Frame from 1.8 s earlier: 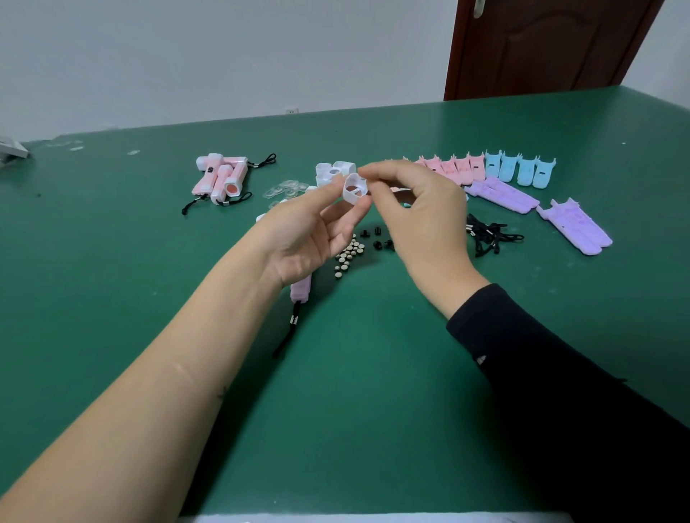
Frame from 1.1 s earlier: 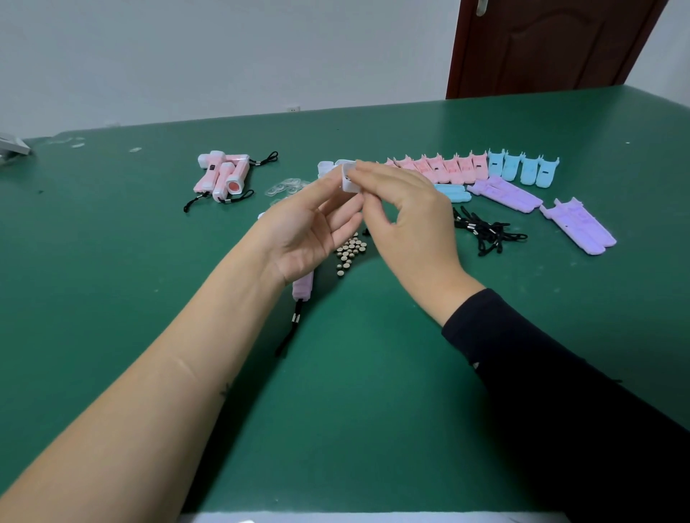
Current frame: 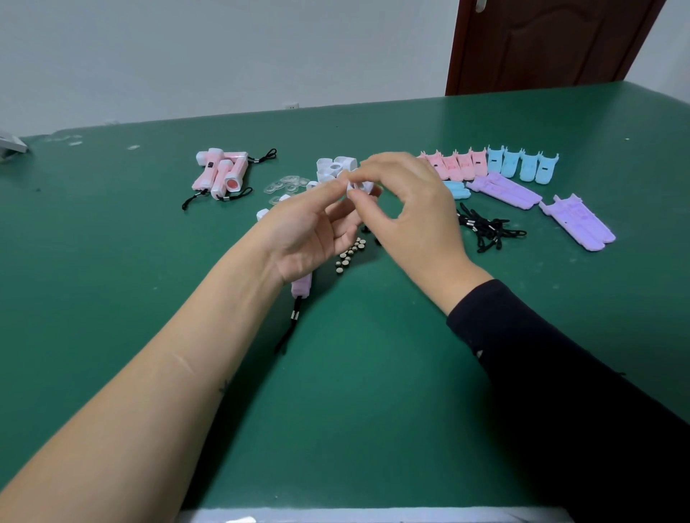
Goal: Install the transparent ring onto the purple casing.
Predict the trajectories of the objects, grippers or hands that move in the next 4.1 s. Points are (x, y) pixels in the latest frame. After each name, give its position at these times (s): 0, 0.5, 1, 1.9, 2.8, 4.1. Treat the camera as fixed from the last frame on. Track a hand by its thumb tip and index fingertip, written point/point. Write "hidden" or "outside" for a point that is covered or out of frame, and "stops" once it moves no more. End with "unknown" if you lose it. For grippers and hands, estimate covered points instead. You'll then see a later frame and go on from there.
white square flashlight head cap: (358, 187) (353, 199) (348, 197) (351, 201) (349, 184) (353, 189)
transparent ring lens: hidden hidden hidden hidden (358, 178) (372, 181)
left hand: (351, 178)/(365, 183) (346, 170)/(368, 195) (338, 165)/(366, 198) (343, 168)/(365, 197) (341, 155)/(358, 184) (346, 182)/(363, 170)
right hand: (357, 189)/(349, 181) (356, 189)/(350, 185) (355, 188)/(350, 189) (355, 192)/(353, 193) (361, 185)/(355, 178) (372, 182)/(372, 170)

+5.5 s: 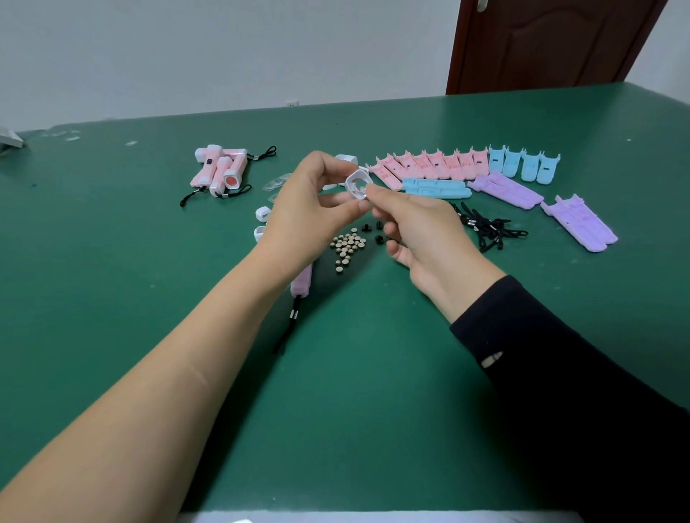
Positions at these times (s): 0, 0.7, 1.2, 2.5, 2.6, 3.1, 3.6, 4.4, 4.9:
white square flashlight head cap: (359, 183) (362, 186) (363, 185) (373, 195) (375, 194) (354, 207) (355, 202) (370, 185) (368, 187)
purple flashlight casing with black strap: (303, 281) (303, 281) (303, 281) (303, 281) (303, 281) (303, 281) (303, 281) (303, 281) (297, 258)
transparent ring lens: (360, 185) (363, 187) (364, 186) (373, 195) (375, 194) (354, 207) (355, 202) hidden hidden
left hand: (367, 204)/(353, 177) (372, 202)/(359, 178) (372, 202)/(360, 182) (379, 208)/(373, 182) (378, 207)/(378, 179) (355, 205)/(357, 200) (354, 196)/(361, 188) (341, 209)/(311, 185) (302, 246)/(283, 271)
right hand: (365, 189)/(371, 201) (367, 184)/(369, 199) (368, 184)/(366, 182) (369, 198)/(371, 185) (374, 199)/(376, 186) (360, 197)/(354, 200) (356, 198)/(355, 203) (366, 191)/(370, 170) (367, 192)/(373, 178)

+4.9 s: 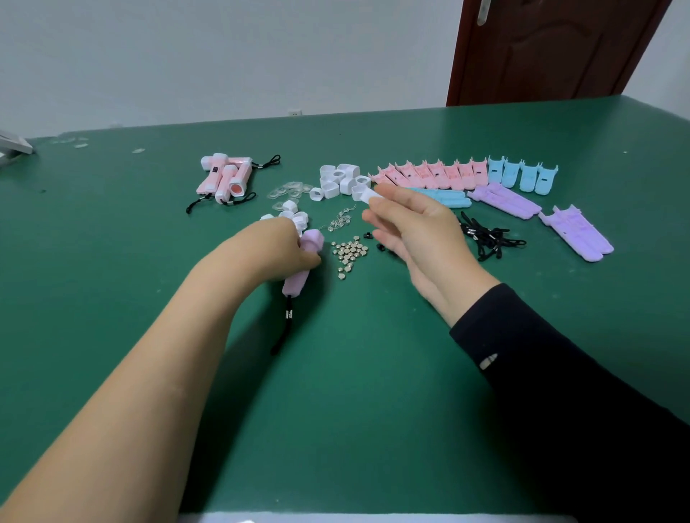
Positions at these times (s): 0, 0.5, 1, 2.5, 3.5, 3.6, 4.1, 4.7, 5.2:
white square flashlight head cap: (370, 196) (375, 193) (374, 180) (366, 187) (363, 174) (353, 169) (319, 162) (329, 176) hidden
purple flashlight casing with black strap: (302, 265) (333, 215) (348, 191) (355, 199) (342, 195) (340, 203) (335, 200) (340, 204) (230, 173)
left hand: (305, 253)/(287, 278) (356, 211)/(346, 212) (355, 189)/(360, 201) (362, 193)/(368, 211) (359, 195)/(353, 173) (357, 195)/(353, 150) (330, 166)/(326, 139) (336, 180)/(333, 159) (246, 159)/(253, 165)
right hand: (369, 201)/(375, 188) (377, 192)/(373, 188) (377, 180)/(375, 170) (370, 184)/(364, 182) (361, 185)/(361, 157) (355, 197)/(364, 149) (343, 199)/(325, 212) (356, 203)/(337, 222) (337, 214)/(326, 215)

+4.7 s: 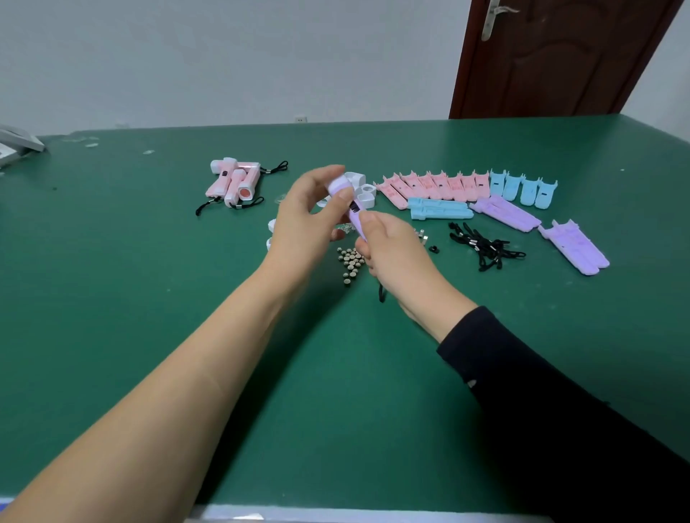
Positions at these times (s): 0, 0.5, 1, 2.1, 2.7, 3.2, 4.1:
white square flashlight head cap: (339, 184) hidden hidden (258, 192) (267, 194) (275, 195) hidden
purple flashlight casing with black strap: (355, 213) (263, 179) (251, 192) (294, 176) (297, 179) (316, 188) (345, 202)
small white tail cap: hidden hidden (303, 233) (348, 221) (358, 220) (364, 203) (379, 195)
left hand: (345, 189)/(343, 168) (258, 166)/(265, 171) (244, 179)/(250, 180) (291, 162)/(299, 170) (292, 159)/(298, 174) (313, 169)/(311, 181) (346, 204)/(347, 198)
right hand: (363, 211)/(345, 228) (344, 221)/(334, 221) (313, 229)/(300, 218) (345, 216)/(332, 217) (360, 211)/(346, 221) (367, 195)/(361, 210) (379, 182)/(379, 193)

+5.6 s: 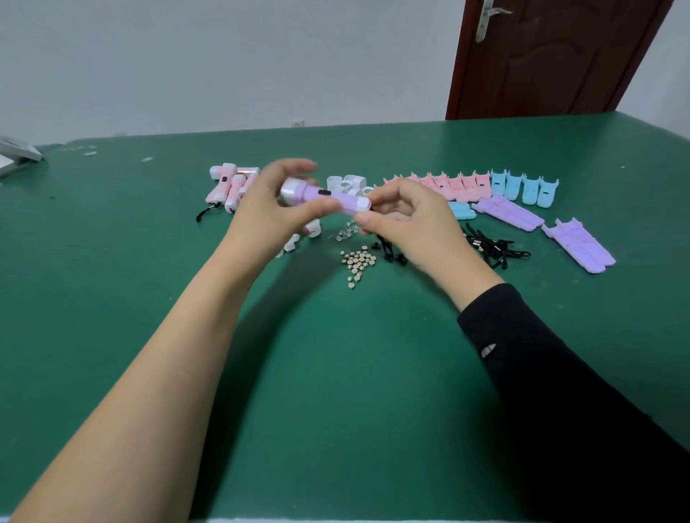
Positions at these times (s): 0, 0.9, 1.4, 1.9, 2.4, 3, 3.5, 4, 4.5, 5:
white square flashlight head cap: (291, 191) (301, 173) (334, 187) (345, 186) (308, 188) (278, 183) (274, 178) (318, 189) (329, 193) (360, 179)
purple flashlight casing with black strap: (329, 197) (319, 214) (347, 223) (352, 224) (322, 219) (299, 209) (302, 208) (330, 214) (343, 225) (373, 200)
small white tail cap: (363, 204) (329, 247) (356, 261) (362, 260) (344, 247) (321, 231) (327, 228) hidden hidden hidden
left hand: (333, 199)/(318, 169) (307, 168)/(327, 181) (348, 184)/(362, 208) (337, 178)/(366, 206) (297, 175)/(332, 193) (266, 175)/(301, 181) (266, 170)/(292, 174) (304, 178)/(340, 187) (318, 182)/(353, 195) (324, 186)/(349, 201)
right hand: (357, 218)/(366, 203) (325, 237)/(320, 234) (339, 216)/(330, 234) (345, 209)/(327, 226) (324, 237)/(324, 254) (322, 232)/(324, 251) (326, 224)/(327, 242) (333, 212)/(328, 232) (342, 212)/(332, 230) (360, 203)/(363, 223)

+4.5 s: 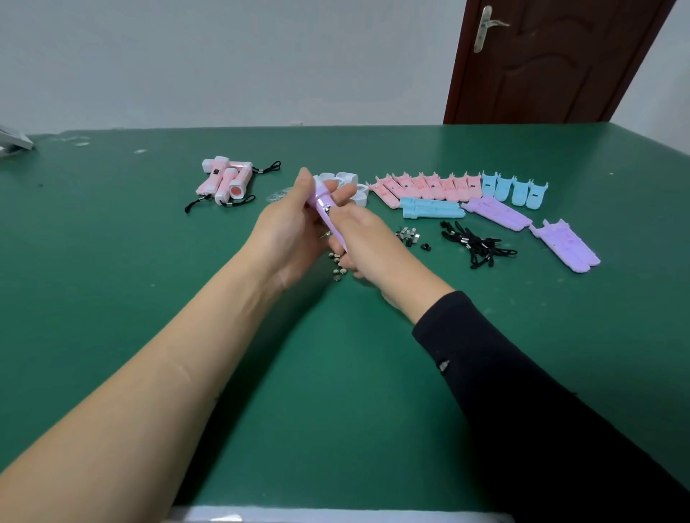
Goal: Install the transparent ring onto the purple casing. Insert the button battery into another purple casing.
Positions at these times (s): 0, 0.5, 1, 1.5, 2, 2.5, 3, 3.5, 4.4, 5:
white square flashlight head cap: (317, 184) (347, 172) (465, 148) (574, 191) (573, 206) stops
purple flashlight casing with black strap: (330, 216) (359, 192) (484, 173) (594, 211) (594, 221) (608, 227) (608, 227) (608, 227) (608, 227) hidden
left hand: (306, 172)/(341, 187) (312, 178)/(338, 195) (366, 252)/(367, 239) (365, 252)/(368, 244) (366, 253)/(370, 245) (366, 252)/(370, 244) (365, 249)/(368, 242) (347, 236)/(355, 233) (289, 216)/(302, 214) (302, 223)/(314, 222)
right hand: (329, 203)/(319, 221) (347, 195)/(350, 215) (480, 171)/(472, 186) (610, 224)/(594, 232) (611, 231)/(603, 236) (552, 235)/(551, 232) (551, 212)/(539, 215) (539, 242)/(550, 242) (533, 207)/(530, 198) (557, 227)/(589, 213)

